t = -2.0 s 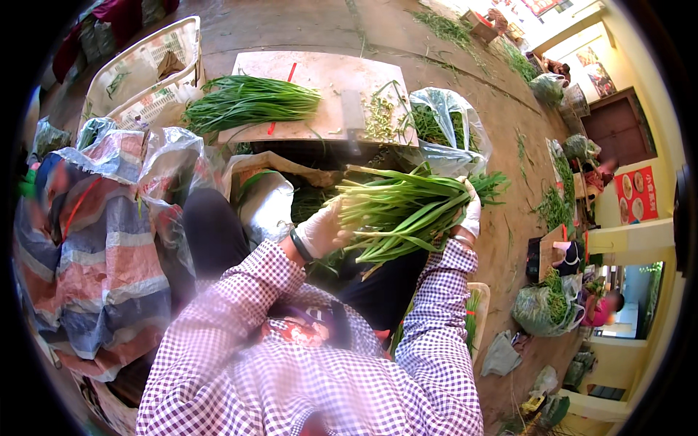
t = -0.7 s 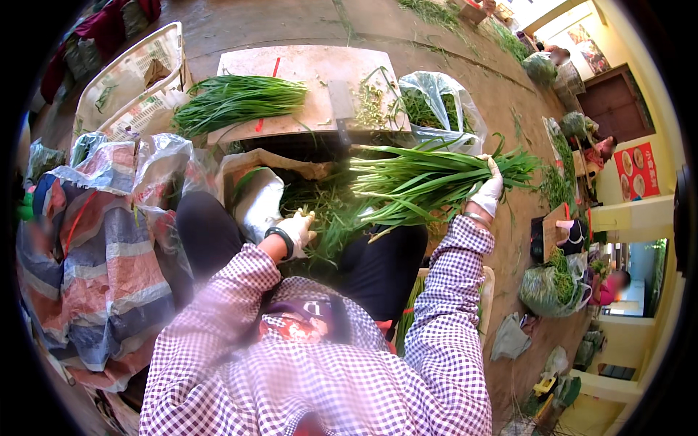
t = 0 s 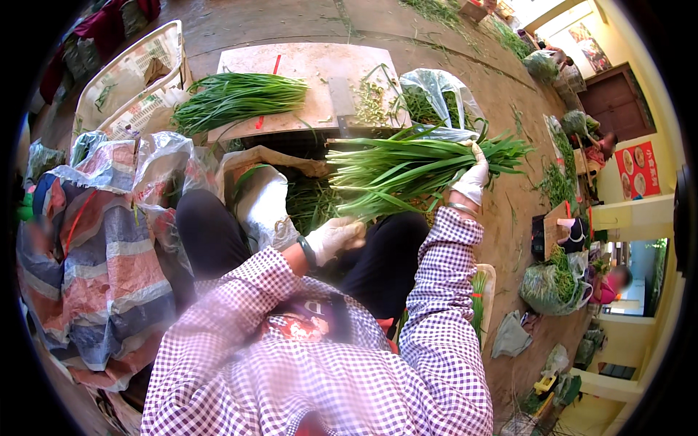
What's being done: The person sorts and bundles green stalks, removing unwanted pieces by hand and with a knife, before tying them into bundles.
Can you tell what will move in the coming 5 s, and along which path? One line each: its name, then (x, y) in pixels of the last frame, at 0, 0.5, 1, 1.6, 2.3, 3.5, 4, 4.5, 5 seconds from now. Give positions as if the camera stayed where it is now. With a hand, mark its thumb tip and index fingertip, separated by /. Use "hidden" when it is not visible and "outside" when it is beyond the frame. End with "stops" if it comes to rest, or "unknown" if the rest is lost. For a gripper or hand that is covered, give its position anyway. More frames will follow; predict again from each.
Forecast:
loose bunch of green stalks: (420, 167) (421, 169) (397, 164) (395, 173) (421, 193) (431, 197) (427, 205) (440, 205) (433, 191)
left hand: (362, 228)/(366, 231) (353, 211)/(355, 209) (335, 204)/(331, 197) (308, 192)/(319, 192) (302, 189)/(309, 191) (323, 212)/(317, 208) (336, 191)/(338, 178) (311, 194)/(313, 194) (327, 219)/(330, 207)
right hand: (478, 143)/(472, 141) (481, 143)/(475, 142) (461, 137)/(457, 136) (454, 149)/(452, 146) (498, 175)/(498, 167) (490, 175)/(492, 165) (497, 184)/(498, 172) (518, 188)/(520, 180) (507, 163)/(509, 154)

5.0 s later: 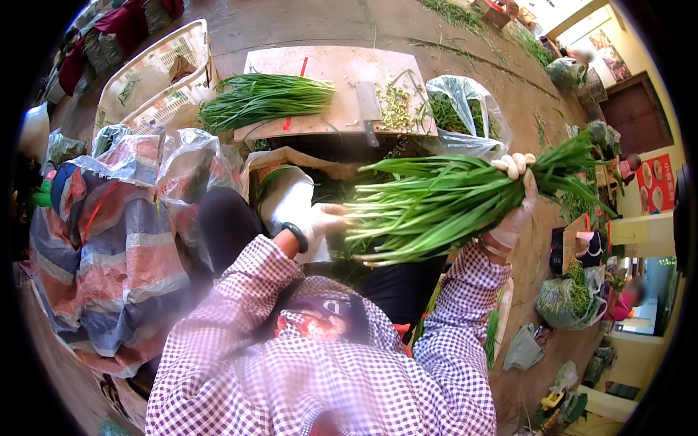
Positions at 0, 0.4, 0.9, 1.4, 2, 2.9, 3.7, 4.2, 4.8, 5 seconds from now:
loose bunch of green stalks: (458, 198) (438, 193) (460, 191) (450, 190) (452, 187) (458, 188) (446, 182) (439, 182) (428, 193) (437, 193)
left hand: (351, 222)/(354, 210) (345, 200)/(355, 203) (337, 206)/(343, 207) (372, 216)/(369, 199) (344, 200)/(341, 199) (350, 204)/(367, 197) (350, 266)/(338, 230) (319, 234)/(310, 232) (332, 197)/(351, 191) (325, 203)/(332, 203)
right hand: (531, 174)/(533, 165) (499, 157)/(498, 152) (524, 171)/(522, 165) (506, 160)/(504, 157) (508, 162)/(504, 160) (516, 161)/(513, 158) (500, 154)/(496, 150) (488, 151)/(486, 146) (488, 165)/(490, 158) (504, 173)/(507, 166)

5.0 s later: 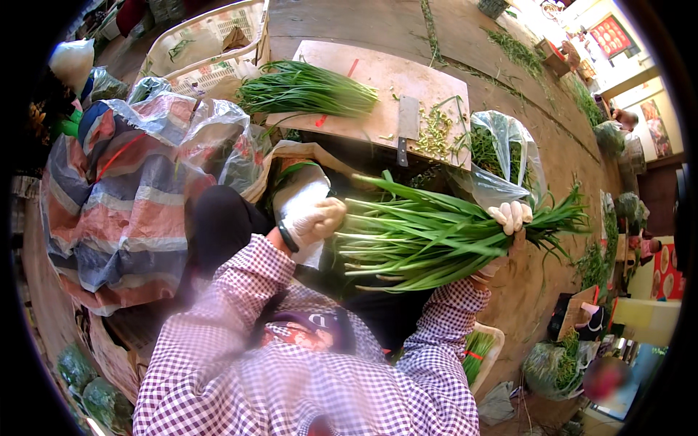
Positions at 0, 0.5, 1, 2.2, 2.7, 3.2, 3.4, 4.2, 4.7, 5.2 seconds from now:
loose bunch of green stalks: (449, 232) (458, 252) (444, 261) (390, 182) (263, 214) (220, 213) (221, 216) (229, 214) (232, 216) (232, 220)
left hand: (335, 211)/(342, 213) (340, 208)/(346, 207) (367, 228)/(373, 225) (366, 257)/(367, 193) (249, 197)/(244, 167) (164, 200)/(175, 194) (168, 199)/(181, 192) (174, 193)/(187, 190) (177, 190)/(192, 187) (173, 199)/(179, 195)
right hand: (524, 230)/(529, 223) (533, 247)/(539, 240) (524, 261)/(530, 245) (383, 205)/(375, 189) (260, 214)/(256, 166) (324, 241)/(324, 228) (316, 245)/(315, 235) (363, 236)/(356, 240) (310, 213)/(313, 195) (345, 207)/(341, 206)

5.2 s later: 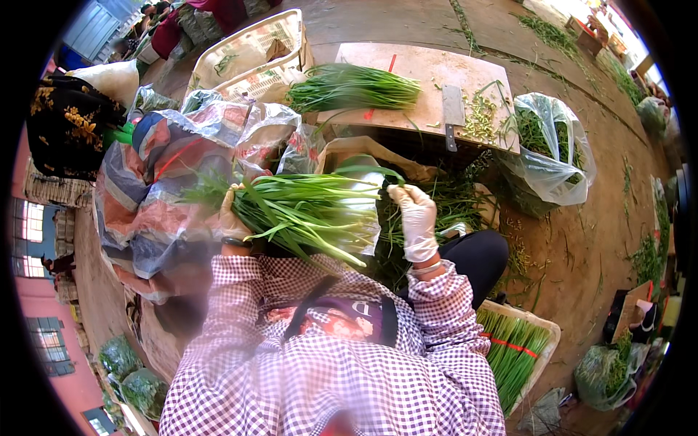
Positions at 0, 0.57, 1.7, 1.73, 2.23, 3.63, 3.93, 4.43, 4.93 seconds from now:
loose bunch of green stalks: (289, 209) (288, 207) (288, 200) (287, 200) (285, 200) (288, 199) (289, 199) (288, 198) (281, 195)
left hand: (231, 190)/(236, 186) (232, 192)/(245, 189) (235, 196)/(246, 190) (235, 196)/(246, 190) (233, 199)/(245, 191) (235, 197)/(244, 190) (234, 196)/(246, 189) (233, 197)/(246, 189) (227, 205)/(238, 196)
right hand: (396, 189)/(393, 189) (385, 210)/(383, 204) (350, 233)/(347, 227) (351, 233)/(348, 227) (402, 217)/(406, 212) (409, 195)/(412, 191) (386, 201)/(390, 193) (370, 187)/(371, 183) (349, 252)/(347, 242)

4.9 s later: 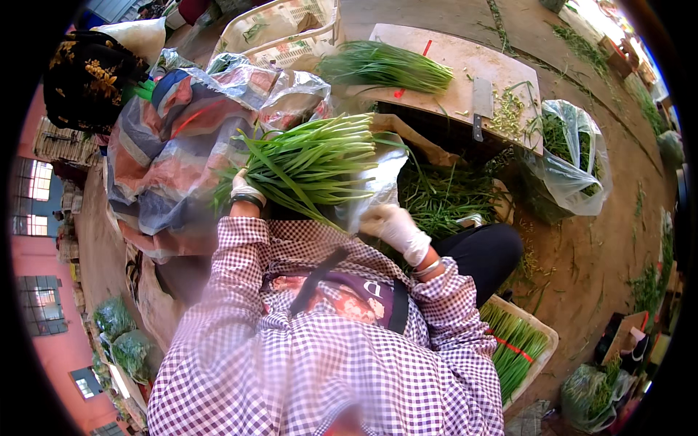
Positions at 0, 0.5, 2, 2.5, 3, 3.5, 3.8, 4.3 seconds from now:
right hand: (366, 226)/(365, 216) (334, 226)/(333, 218) (386, 196)/(390, 200) (342, 194)/(337, 201) (399, 211)/(397, 209) (354, 185)/(350, 175) (356, 183)/(352, 178) (417, 183)/(420, 174)

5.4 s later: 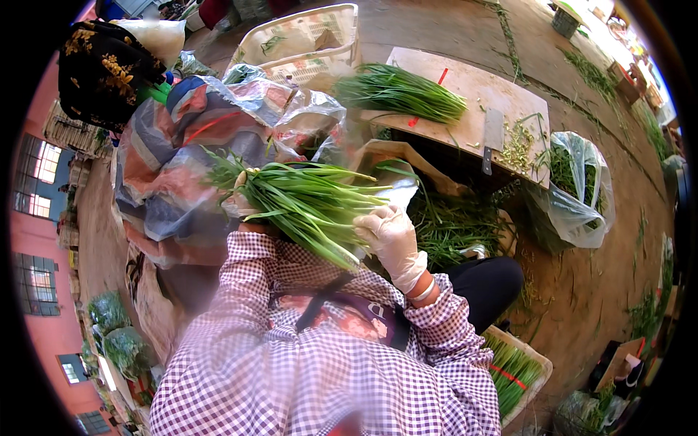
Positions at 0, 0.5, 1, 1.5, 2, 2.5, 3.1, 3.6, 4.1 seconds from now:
loose bunch of green stalks: (302, 202) (300, 207) (301, 208) (301, 204) (304, 203) (301, 202) (294, 209) (297, 215) (300, 215)
left hand: (241, 174)/(251, 172) (243, 178)/(251, 176) (243, 178)/(251, 177) (243, 178)/(251, 175) (246, 177)/(256, 174) (241, 174)/(250, 171) (239, 167)/(246, 175) (236, 176)/(240, 188) (237, 175)/(240, 185)
right hand: (360, 234)/(362, 223) (353, 267)/(362, 263) (376, 241)/(380, 236) (364, 229)/(365, 223) (437, 229)/(439, 230) (386, 221)/(383, 214) (360, 232)/(357, 227) (375, 241)/(368, 235) (419, 225)/(421, 219)

